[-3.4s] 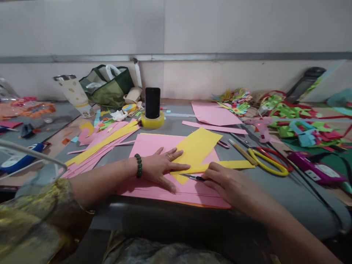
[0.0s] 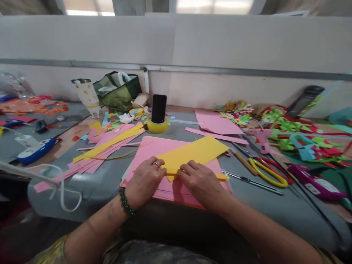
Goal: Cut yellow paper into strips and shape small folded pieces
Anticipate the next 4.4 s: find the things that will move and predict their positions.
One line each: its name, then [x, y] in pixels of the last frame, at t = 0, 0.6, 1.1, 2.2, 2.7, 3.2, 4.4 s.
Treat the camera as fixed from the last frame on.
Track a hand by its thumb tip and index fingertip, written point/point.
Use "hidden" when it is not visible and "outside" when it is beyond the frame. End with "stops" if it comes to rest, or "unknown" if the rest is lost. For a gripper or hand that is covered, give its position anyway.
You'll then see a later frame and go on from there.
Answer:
folded yellow paper strip: [179, 175] [186, 173] [183, 176] [181, 179] [181, 180] [177, 178] [177, 178]
thin yellow paper strip: [113, 158] [121, 140] [121, 144] stops
left hand: [166, 175]/[167, 176] [132, 136]/[130, 135] [171, 181]/[169, 178] [171, 187]/[170, 179] [171, 179]/[171, 182] [156, 173]/[155, 179] [168, 177]/[170, 179]
right hand: [185, 177]/[182, 178] [188, 174]/[181, 177] [184, 176]/[182, 178] [192, 180]/[187, 182] [191, 178]/[188, 181] [193, 175]/[195, 182] [190, 174]/[187, 179]

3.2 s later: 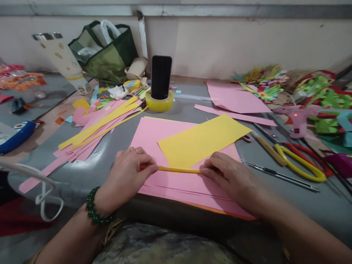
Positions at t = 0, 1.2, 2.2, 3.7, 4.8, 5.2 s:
left hand: [157, 164]/[157, 170] [173, 169]/[175, 171] [179, 165]/[175, 173] [218, 213]/[200, 171] [224, 233]/[210, 176] [234, 243]/[212, 176]
right hand: [204, 167]/[206, 174] [201, 167]/[196, 171] [200, 169]/[203, 173] [222, 172]/[222, 177] [234, 172]/[238, 178] [239, 170]/[237, 171]

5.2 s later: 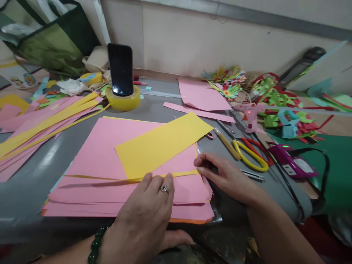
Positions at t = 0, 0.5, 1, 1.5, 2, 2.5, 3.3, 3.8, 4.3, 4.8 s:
folded yellow paper strip: [140, 179] [144, 178] [146, 176] [142, 177] [143, 177] [139, 178] [133, 178] [134, 177] [128, 178] [129, 178]
left hand: [189, 244]/[173, 176] [195, 241]/[182, 173] [183, 234]/[168, 173] [149, 178]/[146, 178] [134, 174]/[131, 180] [114, 176]/[111, 184] [97, 178]/[93, 186] [82, 180]/[79, 191] [74, 180]/[67, 192] [58, 196]/[96, 180]
right hand: [198, 167]/[197, 168] [198, 174]/[188, 173] [198, 177]/[186, 174] [179, 186]/[170, 179] [181, 186]/[170, 178] [183, 186]/[169, 178] [180, 187]/[169, 180] [191, 186]/[170, 180] unknown

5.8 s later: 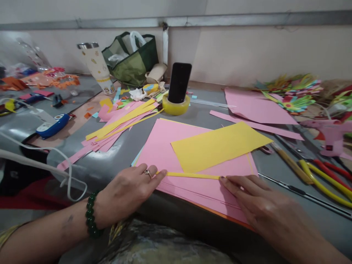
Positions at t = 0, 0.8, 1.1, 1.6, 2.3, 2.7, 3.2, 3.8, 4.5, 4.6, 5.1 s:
folded yellow paper strip: [191, 175] [190, 175] [188, 175] [187, 174] [188, 170] [190, 171] [191, 171] [188, 171] [184, 171] [183, 170] [181, 167]
left hand: [148, 182]/[165, 172] [184, 226]/[189, 171] [161, 217]/[164, 171] [154, 211]/[148, 169] [151, 211]/[146, 169] [148, 207]/[145, 170] [200, 223]/[188, 162] [203, 218]/[200, 174] [251, 247]/[227, 176] [249, 249]/[227, 176] [263, 254]/[229, 170]

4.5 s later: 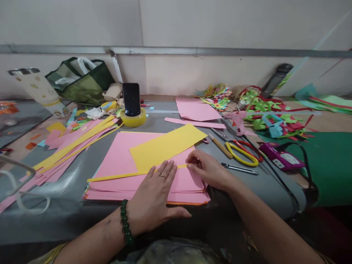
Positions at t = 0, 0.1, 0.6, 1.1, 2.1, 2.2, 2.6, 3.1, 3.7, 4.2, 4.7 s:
folded yellow paper strip: [143, 173] [142, 173] [137, 172] [135, 172] [143, 175] [145, 175] [148, 175] [147, 174] [148, 173] [148, 172] hidden
utility knife: [238, 169] [238, 169] [238, 169] [238, 169] [222, 165] [229, 165] [211, 173] [212, 175] [215, 176] [218, 178] [217, 178]
left hand: [193, 216]/[178, 167] [192, 217]/[178, 167] [200, 217]/[178, 161] [140, 226]/[123, 173] [199, 209]/[185, 168] [198, 212]/[185, 169] [198, 216]/[189, 170] [197, 218]/[189, 169] [199, 219]/[189, 170] [198, 220]/[189, 170] unknown
right hand: [189, 164]/[188, 163] [193, 163]/[189, 163] [182, 161]/[188, 160] [181, 159]/[189, 160] [235, 169]/[234, 170] [238, 172]/[235, 171] [228, 181]/[224, 179] [230, 181]/[226, 180] [233, 183]/[229, 181] stops

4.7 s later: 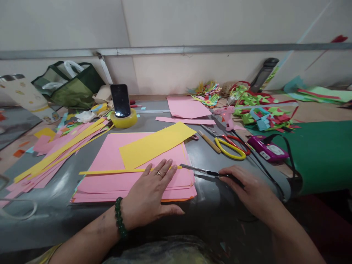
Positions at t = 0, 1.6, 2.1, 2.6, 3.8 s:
utility knife: [208, 172] hidden [193, 152] [188, 148] hidden
stack of pink paper sheets: [137, 166] [137, 165] [146, 165] [142, 166] [155, 163]

